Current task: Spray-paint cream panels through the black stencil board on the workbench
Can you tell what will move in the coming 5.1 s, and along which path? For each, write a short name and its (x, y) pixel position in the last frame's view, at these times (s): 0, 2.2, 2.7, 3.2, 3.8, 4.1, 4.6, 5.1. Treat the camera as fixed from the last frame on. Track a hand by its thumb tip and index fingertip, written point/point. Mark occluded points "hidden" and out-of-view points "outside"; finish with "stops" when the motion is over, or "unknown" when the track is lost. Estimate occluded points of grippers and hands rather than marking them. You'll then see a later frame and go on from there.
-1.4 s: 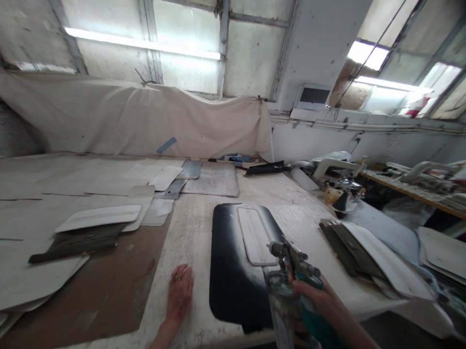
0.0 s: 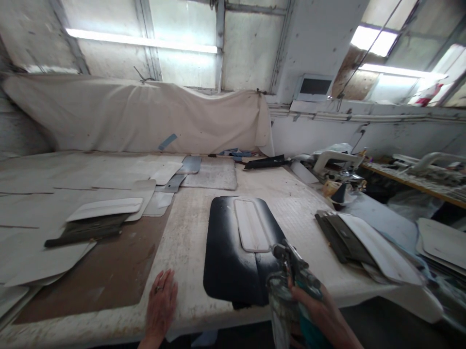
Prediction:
spray gun with teal handle and paint cup: (293, 289) (116, 252) (124, 240) (129, 239) stops
black stencil board: (245, 252) (245, 252) (245, 252) (245, 252) (245, 252) (256, 239) (250, 227) (251, 224)
right hand: (291, 285)/(288, 282) (73, 253)/(83, 248) (93, 264)/(124, 221) (250, 269)/(247, 257) (287, 282)/(279, 273) (289, 279)/(277, 273) (278, 250)/(272, 245) unknown

